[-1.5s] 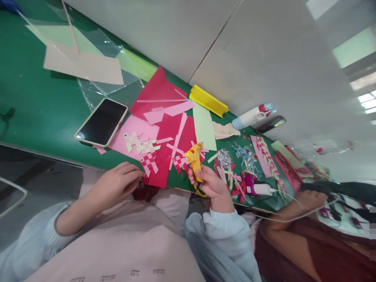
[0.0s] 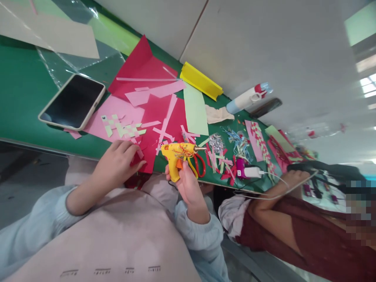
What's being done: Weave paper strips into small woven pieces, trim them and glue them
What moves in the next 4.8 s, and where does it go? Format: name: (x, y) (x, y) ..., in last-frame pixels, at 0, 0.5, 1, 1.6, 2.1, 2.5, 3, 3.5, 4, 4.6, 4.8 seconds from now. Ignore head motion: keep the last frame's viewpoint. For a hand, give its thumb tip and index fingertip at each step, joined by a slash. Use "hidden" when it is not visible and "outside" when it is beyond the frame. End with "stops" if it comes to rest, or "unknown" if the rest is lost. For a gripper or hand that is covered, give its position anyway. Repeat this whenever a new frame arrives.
yellow hot glue gun: (177, 154) (190, 154) (207, 153) (185, 151) (183, 148) (189, 147) (188, 147) (182, 145) (177, 145) (177, 147) (170, 150)
left hand: (143, 160)/(139, 155) (143, 156)/(139, 154) (139, 154)/(135, 157) (140, 154)/(136, 154) (133, 156)/(139, 153) (133, 156)/(140, 154) (137, 156)/(139, 155) (138, 155)/(140, 152) (137, 154)/(139, 153) (138, 153)/(138, 152) (135, 151)/(136, 150)
right hand: (185, 159)/(170, 165) (196, 160)/(182, 165) (211, 158)/(196, 158) (192, 157)/(176, 162) (188, 152)/(174, 159) (194, 151)/(180, 156) (192, 151)/(179, 156) (187, 149)/(174, 155) (182, 148)/(168, 154) (182, 151)/(168, 157) (179, 153)/(164, 162)

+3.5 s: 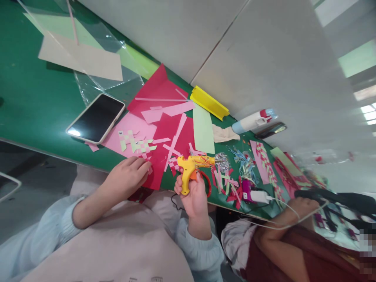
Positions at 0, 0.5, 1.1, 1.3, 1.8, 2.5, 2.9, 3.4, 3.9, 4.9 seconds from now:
yellow hot glue gun: (192, 164) (187, 164) (187, 166) (180, 168) (171, 170) (173, 169) (183, 164) (179, 162) (194, 169) (172, 180)
right hand: (197, 170)/(183, 174) (192, 168)/(177, 172) (192, 171)/(177, 175) (189, 173)/(173, 179) (179, 177)/(165, 184) (183, 174)/(166, 182) (172, 185)/(177, 178) (180, 179)/(180, 171) (192, 179)/(191, 177) (177, 185)/(168, 192)

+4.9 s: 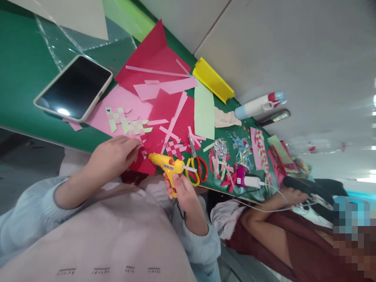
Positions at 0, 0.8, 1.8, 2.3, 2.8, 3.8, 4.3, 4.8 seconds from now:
yellow hot glue gun: (169, 165) (180, 166) (190, 173) (189, 173) (189, 173) (189, 157) (166, 158) (164, 161)
left hand: (137, 148)/(139, 147) (136, 149)/(139, 146) (142, 157)/(145, 159) (144, 160)/(147, 162) (141, 153)/(139, 155) (23, 154)/(25, 154) unknown
right hand: (174, 171)/(164, 177) (186, 171)/(171, 176) (199, 184)/(180, 182) (197, 185)/(178, 184) (198, 183)/(179, 182) (196, 164)/(181, 165) (171, 166)/(162, 173) (170, 168)/(159, 174)

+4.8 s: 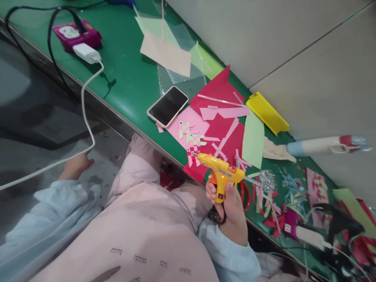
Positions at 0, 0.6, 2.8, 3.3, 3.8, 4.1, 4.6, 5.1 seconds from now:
yellow hot glue gun: (222, 172) (224, 175) hidden (215, 176) (229, 182) (238, 186) (250, 188) (246, 187)
left hand: (106, 154)/(104, 151) (157, 160)/(150, 160) (201, 155)/(195, 156) (202, 154)/(196, 155) (201, 155)/(196, 156) (199, 155)/(195, 156) (194, 162)/(196, 161) (186, 169)/(192, 165)

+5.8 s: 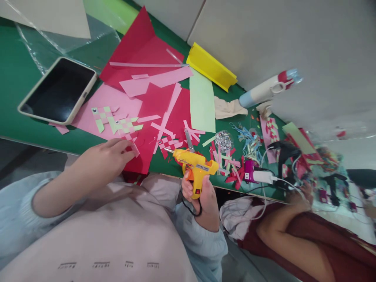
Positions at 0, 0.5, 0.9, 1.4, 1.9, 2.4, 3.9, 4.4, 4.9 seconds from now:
yellow hot glue gun: (197, 165) (238, 164) (199, 157) (196, 152) (196, 152) (195, 153) (161, 151) (160, 150) (171, 148)
left hand: (122, 164)/(135, 155) (124, 152)/(135, 148) (136, 143)/(137, 140) (140, 141)/(137, 139) (139, 144)/(136, 140) (136, 143)/(137, 138) (126, 149)/(131, 152) stops
right hand: (206, 171)/(186, 177) (244, 171)/(219, 173) (208, 163)/(192, 169) (204, 157)/(188, 165) (204, 159)/(189, 165) (202, 159)/(187, 165) (166, 157)/(165, 169) (166, 157)/(160, 165) (177, 151)/(166, 163)

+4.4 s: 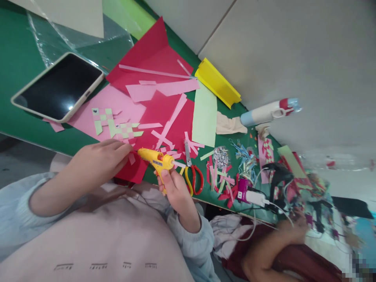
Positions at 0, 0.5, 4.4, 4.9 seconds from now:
yellow hot glue gun: (157, 161) (169, 160) hidden (213, 182)
left hand: (121, 155)/(127, 157) (121, 155)/(127, 156) (142, 159)/(139, 156) (165, 159)/(159, 151)
right hand: (163, 169)/(155, 175) (175, 165)/(162, 175) unknown

